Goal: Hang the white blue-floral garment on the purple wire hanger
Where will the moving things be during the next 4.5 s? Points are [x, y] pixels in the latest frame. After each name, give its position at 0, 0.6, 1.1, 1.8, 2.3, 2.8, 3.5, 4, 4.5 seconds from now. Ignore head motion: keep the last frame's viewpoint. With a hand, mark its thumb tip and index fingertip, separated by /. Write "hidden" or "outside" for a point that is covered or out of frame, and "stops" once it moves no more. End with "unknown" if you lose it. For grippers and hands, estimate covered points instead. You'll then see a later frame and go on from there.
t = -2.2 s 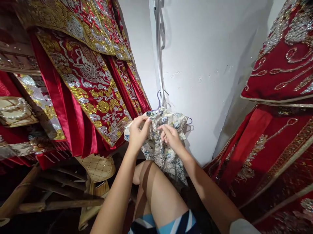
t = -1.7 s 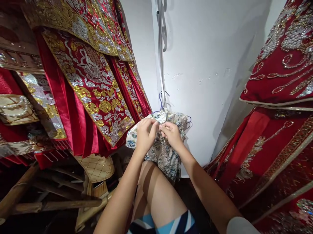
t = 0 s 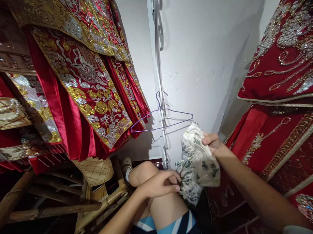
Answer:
white blue-floral garment: [197, 162] [182, 158] [160, 147] [167, 151] [171, 146] [175, 151] [159, 181] [153, 178] [162, 141]
purple wire hanger: [161, 118] [161, 118] [161, 118] [161, 118] [161, 118] [161, 118] [139, 139] [153, 144] [164, 118]
left hand: [180, 180]/[178, 180] [164, 161]/[155, 164] [131, 140]/[137, 140] [142, 124]/[142, 126] [138, 117]/[136, 121] [146, 119]/[146, 124] [149, 125]/[149, 128] [163, 133]/[162, 128] [161, 150]/[158, 147]
right hand: [198, 145]/[190, 141] [188, 132]/[186, 129] [174, 125]/[176, 129] [182, 126]/[186, 118] [191, 121]/[192, 123] [206, 118]/[199, 122] [172, 146]/[164, 131] [180, 143]/[179, 129] [182, 126]/[185, 111]

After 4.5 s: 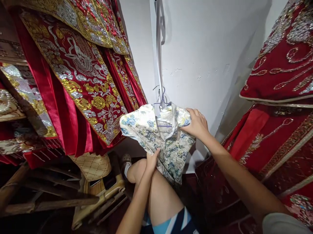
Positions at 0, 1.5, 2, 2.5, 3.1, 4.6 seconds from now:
white blue-floral garment: [160, 139] [160, 142] [160, 139] [160, 138] [161, 140] [167, 142]
left hand: [159, 148]/[156, 145] [165, 164]/[156, 158] [167, 160]/[168, 159] [167, 161]/[168, 162] [167, 163]/[167, 167] [138, 144]/[139, 144]
right hand: [181, 124]/[185, 110] [170, 158]/[173, 165] [167, 158]/[169, 164] [167, 154]/[170, 164] [167, 134]/[168, 139] [174, 151]/[176, 157]

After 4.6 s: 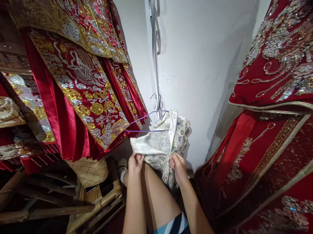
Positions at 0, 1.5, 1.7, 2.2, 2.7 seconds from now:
white blue-floral garment: [164, 146] [185, 158] [182, 153] [154, 154] [156, 150]
left hand: [136, 149]/[137, 148] [169, 157]/[163, 163] [157, 160]/[148, 163] [131, 140]/[133, 141] [132, 123]/[135, 121]
right hand: [171, 155]/[172, 160] [168, 150]/[172, 154] [187, 135]/[187, 138] [173, 131]/[168, 130] [181, 133]/[182, 136]

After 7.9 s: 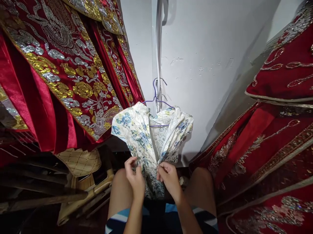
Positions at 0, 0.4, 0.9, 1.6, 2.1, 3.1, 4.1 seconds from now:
white blue-floral garment: [153, 144] [158, 143] [161, 141] [155, 139] [161, 138] [164, 176] [151, 154]
left hand: [138, 163]/[135, 159] [159, 168]/[158, 167] [168, 172]/[171, 176] [154, 107]/[155, 111] [124, 134]/[124, 136] [163, 149]/[176, 146] [124, 133]/[126, 132]
right hand: [156, 168]/[159, 175] [158, 167]/[158, 172] [160, 118]/[162, 122] [159, 125]/[161, 126] [159, 149]/[160, 153] [172, 161]/[165, 167] [174, 126]/[174, 129]

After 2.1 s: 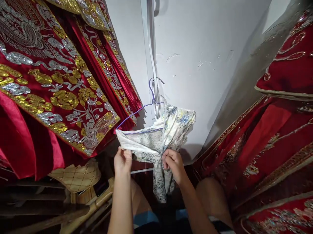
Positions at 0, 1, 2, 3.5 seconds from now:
white blue-floral garment: [162, 143] [172, 193] [153, 163] [167, 156]
left hand: [122, 143]/[122, 145] [169, 163]/[182, 155] [122, 142]/[124, 141] [111, 132]/[122, 128]
right hand: [163, 157]/[163, 161] [179, 173]/[171, 179] [176, 129]/[176, 132] [207, 113]/[204, 114]

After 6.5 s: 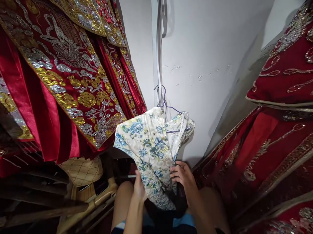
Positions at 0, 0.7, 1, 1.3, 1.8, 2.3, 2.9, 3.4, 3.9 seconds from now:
white blue-floral garment: [156, 151] [159, 146] [165, 143] [170, 148] [170, 150] [160, 145] [178, 148] [180, 160] [166, 182]
right hand: [177, 164]/[174, 164] [166, 163]/[166, 174] [168, 161]/[167, 169] [172, 116]/[171, 121] [172, 120]/[171, 126] [167, 146]/[168, 151] [186, 158]/[186, 167] [195, 164]/[196, 170] [167, 182]/[162, 176]

